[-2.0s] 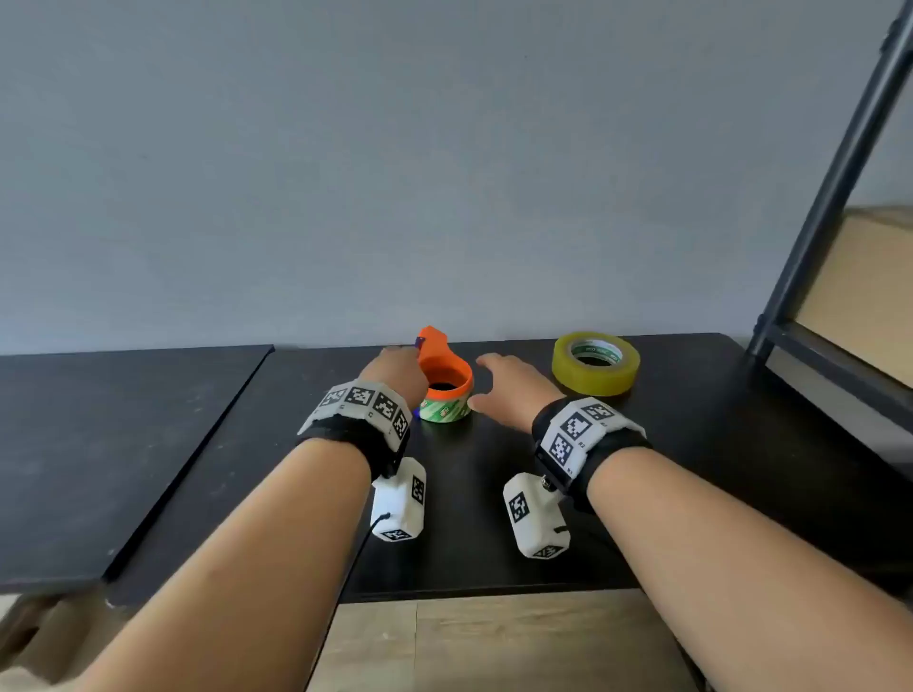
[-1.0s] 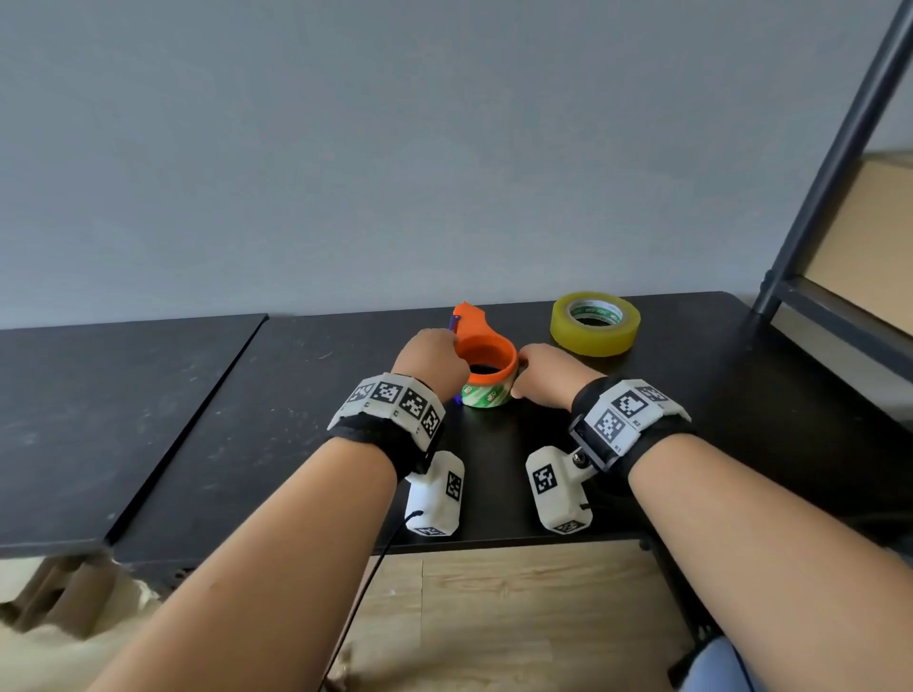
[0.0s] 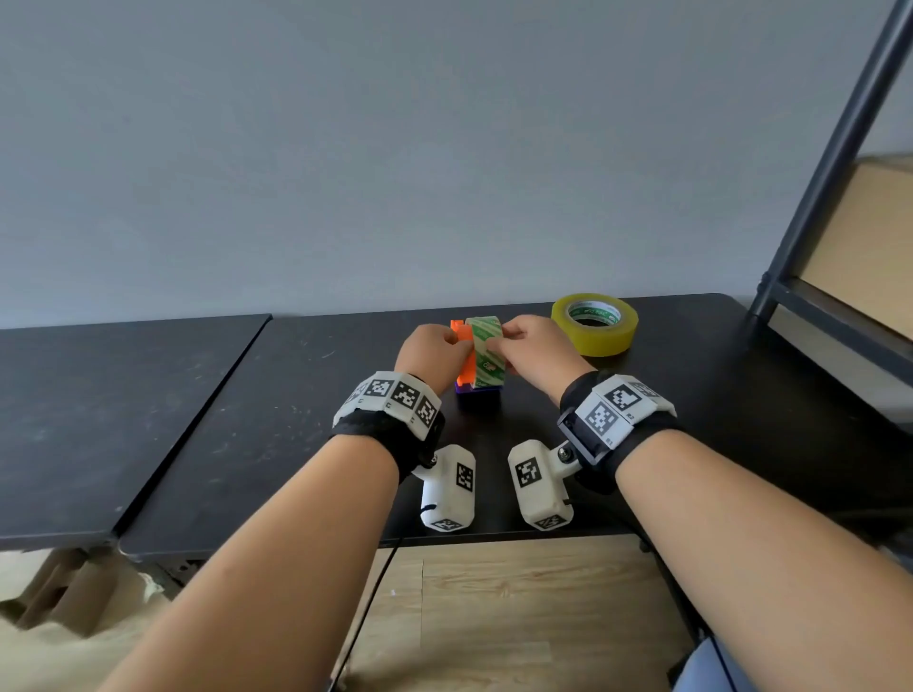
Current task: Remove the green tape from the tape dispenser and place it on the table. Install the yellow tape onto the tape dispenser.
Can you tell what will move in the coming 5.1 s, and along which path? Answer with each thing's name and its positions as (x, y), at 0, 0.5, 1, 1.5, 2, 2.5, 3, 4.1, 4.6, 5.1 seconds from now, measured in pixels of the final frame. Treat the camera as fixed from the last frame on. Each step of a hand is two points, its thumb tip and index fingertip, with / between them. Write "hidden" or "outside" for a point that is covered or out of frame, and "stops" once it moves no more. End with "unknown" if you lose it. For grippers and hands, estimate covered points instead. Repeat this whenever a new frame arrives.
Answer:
orange and purple tape dispenser: (465, 358) (463, 353) (457, 350) (460, 348) (479, 342) (479, 342) (479, 342) (479, 342) (456, 332) (462, 361)
green patterned tape roll: (485, 351) (487, 349) (501, 336) (502, 334) (526, 338) (646, 359) (738, 372) (696, 379) stops
yellow tape roll: (595, 324) (595, 324) (595, 324) (595, 324) (595, 324) (595, 324) (595, 324) (569, 335) (547, 360) (574, 360)
left hand: (465, 343)/(464, 368) (455, 346)/(459, 368) (437, 342)/(439, 360) (444, 332)/(448, 334) (487, 361)/(481, 360) (577, 359)/(570, 352) (570, 351)/(568, 346) (499, 343)/(502, 328) (468, 360)/(471, 344) (422, 326)/(422, 323)
right hand: (487, 341)/(487, 340) (491, 336)/(492, 336) (511, 332)/(504, 335) (509, 335)/(505, 327) (544, 343)/(535, 328) (662, 356)/(655, 360) (658, 350)/(655, 334) (569, 361)/(562, 350) (558, 373)/(545, 371) (515, 356)/(512, 340)

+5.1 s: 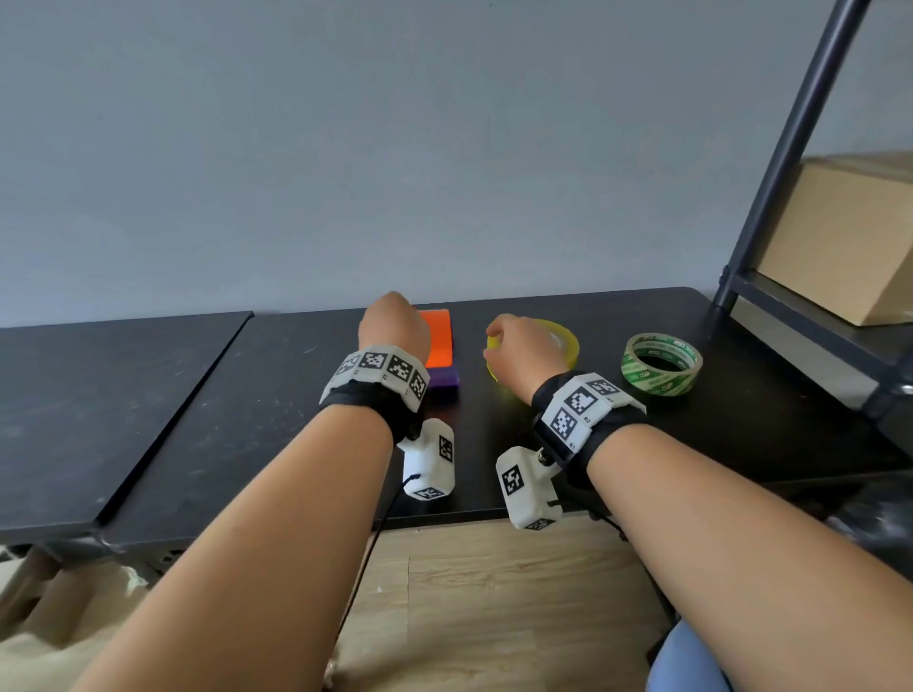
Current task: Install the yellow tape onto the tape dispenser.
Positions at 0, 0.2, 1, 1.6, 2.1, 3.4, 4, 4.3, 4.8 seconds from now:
orange and purple tape dispenser: (439, 344) (429, 342) (422, 353) (426, 354) (409, 379) stops
yellow tape roll: (548, 347) (543, 344) (542, 344) (530, 326) (440, 293) (425, 315) (409, 339) (409, 338) (401, 333)
left hand: (402, 317)/(403, 315) (389, 332)/(395, 319) (392, 357)/(386, 340) (394, 358)/(393, 340) (424, 289)/(415, 318) (414, 294)/(380, 301) (386, 323)/(383, 339) (379, 334)/(383, 334) (362, 331)/(359, 342)
right hand: (492, 344)/(490, 330) (462, 340)/(466, 334) (504, 356)/(504, 349) (514, 348)/(511, 353) (449, 329)/(423, 294) (450, 316)/(466, 306) (430, 321)/(450, 314) (455, 311)/(455, 316) (471, 341)/(472, 337)

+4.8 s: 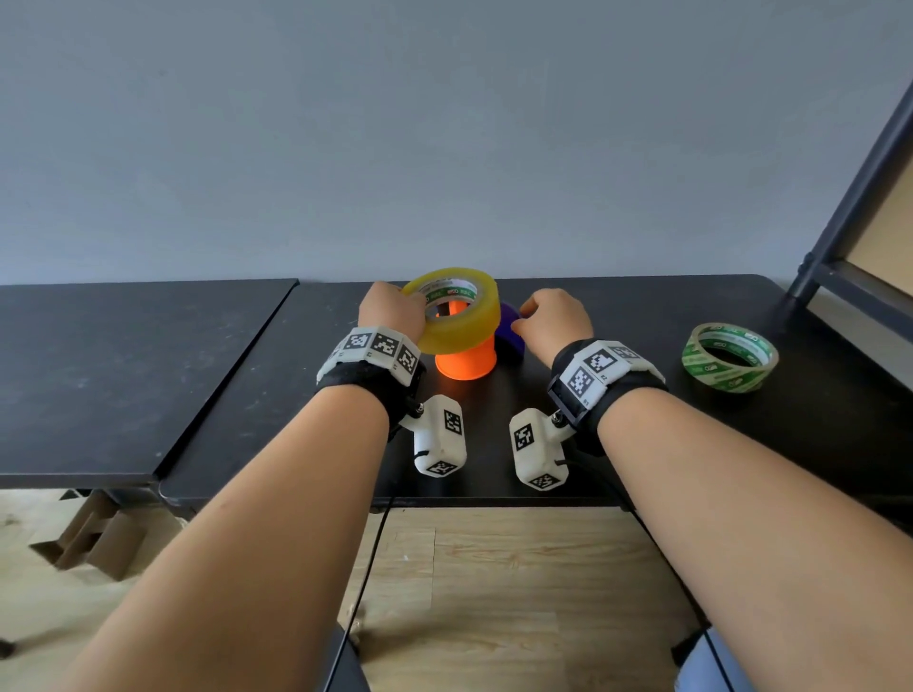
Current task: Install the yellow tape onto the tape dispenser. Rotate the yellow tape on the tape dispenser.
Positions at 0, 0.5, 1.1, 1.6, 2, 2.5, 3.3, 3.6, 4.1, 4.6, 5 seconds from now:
orange and purple tape dispenser: (471, 357) (483, 359) (485, 328) (471, 321) (468, 321) (485, 274) (513, 230) stops
yellow tape roll: (452, 308) (471, 314) (481, 354) (473, 355) (468, 353) (492, 312) (516, 284) (520, 278) stops
left hand: (410, 305)/(408, 316) (433, 304)/(428, 309) (444, 324)/(447, 313) (434, 331)/(437, 332) (429, 344)/(437, 338) (461, 289)/(475, 312) (503, 266)/(497, 264) (512, 263)/(504, 262) (511, 260)/(510, 266) stops
right hand: (522, 321)/(523, 316) (532, 281)/(529, 300) (515, 326)/(527, 338) (462, 362)/(465, 335) (465, 378)/(467, 346) (493, 316)/(489, 299) (516, 254)/(515, 273) (525, 257)/(520, 270) (522, 253)/(516, 263) (526, 254)/(517, 277) (526, 269)/(519, 269)

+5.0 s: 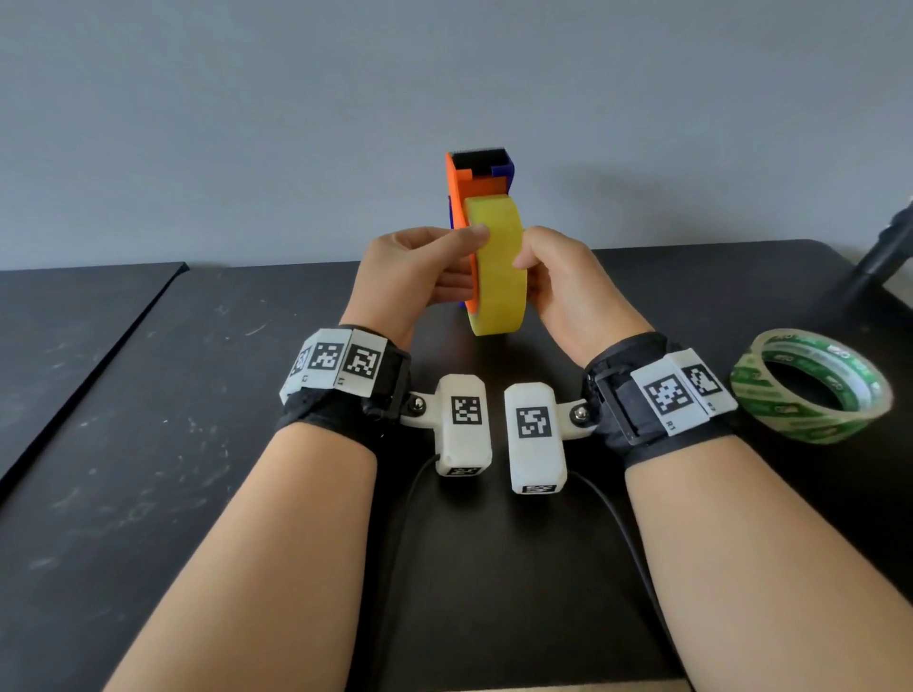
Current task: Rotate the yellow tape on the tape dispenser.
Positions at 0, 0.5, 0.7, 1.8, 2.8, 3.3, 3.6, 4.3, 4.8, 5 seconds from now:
left hand: (483, 232)/(482, 247) (492, 267)/(486, 248) (496, 265)/(486, 247) (493, 267)/(482, 235) (483, 238)/(469, 233) (485, 231)/(477, 236) (492, 257)/(475, 234) (482, 229)/(475, 233) (489, 271)/(476, 236) (489, 264)/(477, 234)
right hand: (500, 259)/(491, 252) (504, 244)/(500, 249) (502, 257)/(509, 252) (502, 263)/(513, 264) (505, 260)/(519, 276) (502, 227)/(486, 247) (497, 237)/(484, 243) (500, 242)/(490, 252) (497, 242)/(486, 254) (501, 256)/(495, 258)

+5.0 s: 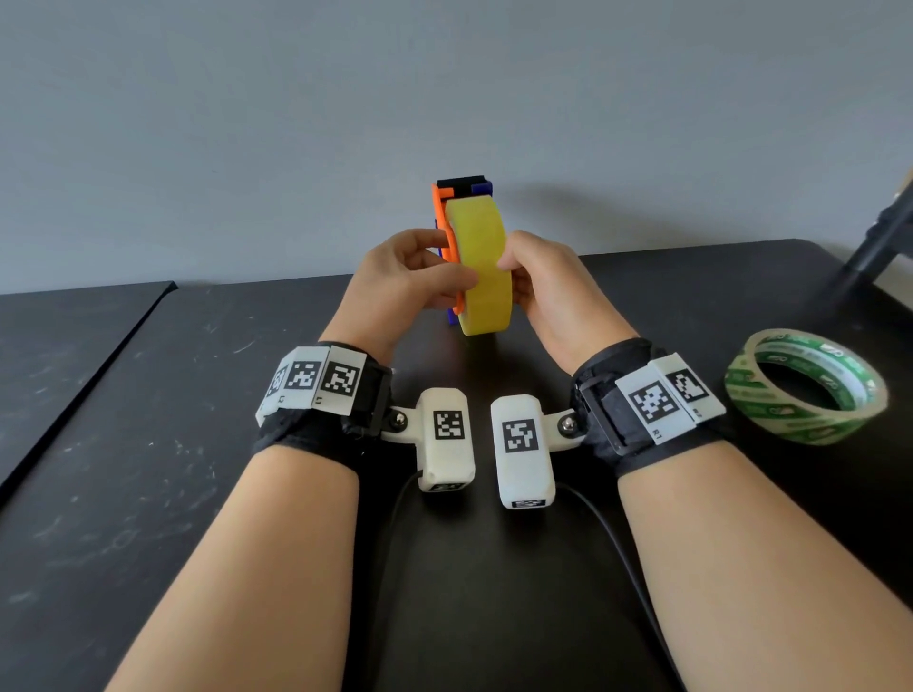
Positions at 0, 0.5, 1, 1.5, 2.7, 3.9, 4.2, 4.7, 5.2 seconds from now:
orange and purple tape dispenser: (447, 215) (447, 245) (456, 265) (455, 289) (462, 293) (460, 292) (458, 273) (456, 293) (456, 271)
left hand: (475, 274)/(463, 244) (464, 252)/(460, 245) (479, 283)/(466, 248) (462, 250)/(459, 242) (470, 250)/(468, 250) (469, 252)/(465, 247) (480, 286)/(468, 252) (468, 259)/(461, 249) (479, 288)/(472, 254)
right hand: (487, 266)/(482, 268) (483, 246)/(482, 271) (486, 236)/(479, 258) (484, 268)/(498, 282) (493, 241)/(489, 256) (492, 241)/(487, 256) (492, 243)/(485, 256) (488, 264)/(488, 269) (491, 245)/(480, 262)

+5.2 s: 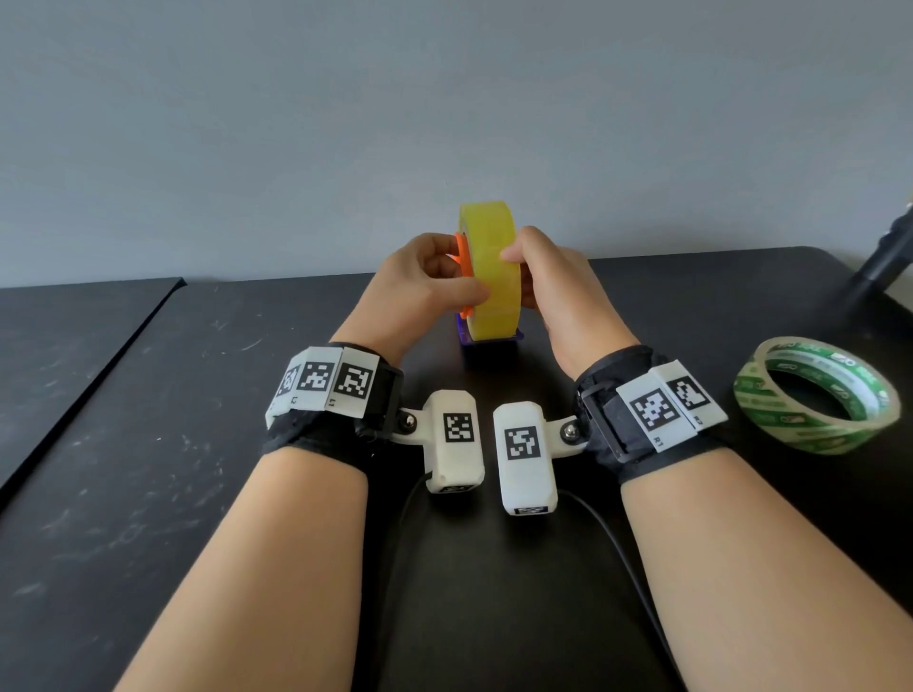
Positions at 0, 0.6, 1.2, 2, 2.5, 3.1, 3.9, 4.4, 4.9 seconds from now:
orange and purple tape dispenser: (466, 273) (468, 295) (467, 299) (467, 294) (467, 292) (462, 291) (466, 298) stops
left hand: (490, 289)/(482, 255) (479, 267)/(470, 266) (483, 280)/(473, 267) (477, 258)/(470, 269) (479, 258)/(474, 266) (468, 249)/(466, 265) (486, 268)/(470, 270) (481, 261)/(476, 265) (483, 268)/(475, 273)
right hand: (502, 247)/(491, 264) (498, 274)/(523, 282) (501, 252)/(497, 264) (499, 252)/(494, 262) (499, 257)/(497, 266) (494, 255)/(488, 271) (500, 243)/(485, 265) (495, 228)/(475, 262) (492, 231)/(490, 267)

